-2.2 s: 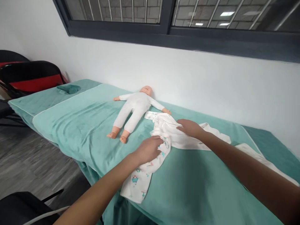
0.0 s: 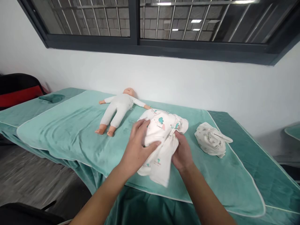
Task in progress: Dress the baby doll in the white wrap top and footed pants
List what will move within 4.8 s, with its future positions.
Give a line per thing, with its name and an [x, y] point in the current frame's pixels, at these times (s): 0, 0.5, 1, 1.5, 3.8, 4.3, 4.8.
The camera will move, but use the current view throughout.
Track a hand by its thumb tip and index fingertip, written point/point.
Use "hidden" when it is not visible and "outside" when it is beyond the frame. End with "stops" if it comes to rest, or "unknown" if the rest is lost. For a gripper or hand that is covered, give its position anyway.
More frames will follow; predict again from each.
white baby garment with teal print: [162, 141] [156, 143] [156, 155] [155, 142] hidden hidden hidden
left hand: [157, 140]/[152, 122] [148, 140]/[144, 129] [152, 140]/[150, 129] [153, 129]/[149, 122] unknown
right hand: [172, 130]/[166, 125] [170, 131]/[167, 124] [171, 130]/[171, 123] [155, 139]/[164, 122] unknown

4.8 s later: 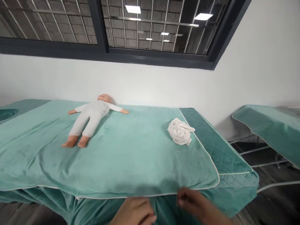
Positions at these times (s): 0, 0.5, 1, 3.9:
white wrap top: [180, 132] [180, 132] [172, 130] [160, 132]
left hand: [156, 217]/[155, 223] [165, 138]/[169, 135] [166, 137]/[165, 127] [146, 124]/[150, 126]
right hand: [178, 197]/[179, 202] [181, 140]/[177, 133] [174, 115]/[173, 116] unknown

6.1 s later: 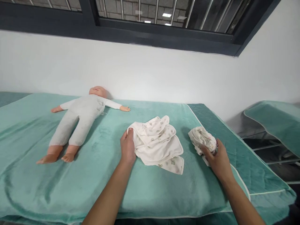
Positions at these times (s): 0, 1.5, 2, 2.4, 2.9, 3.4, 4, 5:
white wrap top: [156, 144] [146, 133] [146, 147] [145, 139] [145, 133] [145, 133] [146, 133] [144, 131]
left hand: [133, 127]/[136, 130] [109, 105]/[109, 104] [137, 130]/[138, 128] [139, 123]/[135, 115] [140, 118]/[135, 112] [139, 119]/[135, 114] [142, 129]/[140, 123] [138, 145]/[136, 152]
right hand: [202, 144]/[214, 137] [184, 109]/[177, 111] [145, 132]/[147, 125] [148, 125]/[152, 116] [149, 120]/[152, 114] [150, 120]/[151, 117] [148, 119]/[152, 113] [162, 144]/[166, 151]

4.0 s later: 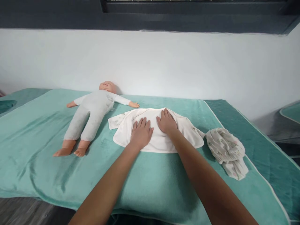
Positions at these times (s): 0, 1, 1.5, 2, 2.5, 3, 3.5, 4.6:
left hand: [152, 127]/[149, 120] [148, 145]/[145, 152] [148, 146]/[145, 154] [148, 145]/[144, 153] stops
right hand: [158, 116]/[163, 111] [174, 146]/[178, 154] [201, 132]/[197, 128] [203, 124]/[205, 126] [203, 116]/[207, 112] [200, 120]/[203, 118] [208, 119]/[207, 111] [182, 114]/[184, 119]

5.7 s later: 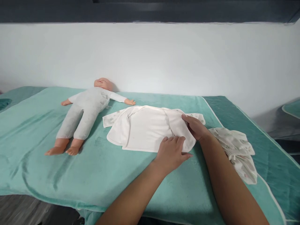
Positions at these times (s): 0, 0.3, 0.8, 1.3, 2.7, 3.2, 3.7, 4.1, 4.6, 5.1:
left hand: [191, 153]/[184, 142] [183, 149]/[183, 150] [191, 153]/[186, 152] [186, 147]/[185, 150] [127, 140]/[127, 141] [125, 143]/[125, 147] [129, 148]/[128, 151] [125, 148]/[126, 149] [125, 149]/[130, 147] [82, 126]/[78, 115]
right hand: [181, 115]/[176, 118] [179, 115]/[177, 116] [180, 117]/[181, 116] [182, 119]/[183, 116] [132, 113]/[134, 107] [136, 111]/[138, 106] [128, 130]/[131, 120] [142, 130]/[146, 121] [152, 126]/[157, 117] [132, 105]/[135, 100]

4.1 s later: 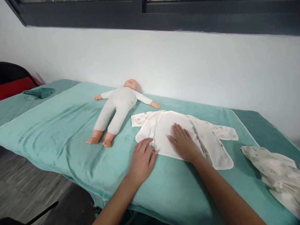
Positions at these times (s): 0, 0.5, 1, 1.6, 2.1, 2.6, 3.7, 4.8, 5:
white wrap top: [180, 136] [180, 136] [180, 136] [180, 136] [180, 136] [180, 136] [168, 139] [164, 137] [167, 137]
baby doll: [121, 101] [121, 101] [121, 101] [123, 101] [142, 104] [182, 129] [193, 133] stops
left hand: [155, 151]/[155, 152] [156, 152]/[159, 151] [119, 123]/[116, 112] [113, 101]/[117, 105] [134, 108]/[137, 110] [180, 138]/[174, 132] [159, 126]/[159, 122] [163, 117]/[160, 118] [172, 117]/[169, 118]
right hand: [169, 136]/[171, 126] [178, 133]/[182, 125] [161, 109]/[163, 105] [130, 86]/[135, 88] [150, 84]/[158, 85] [186, 105]/[193, 101] [161, 114]/[162, 111] [162, 118]/[162, 119] [164, 118]/[162, 119]

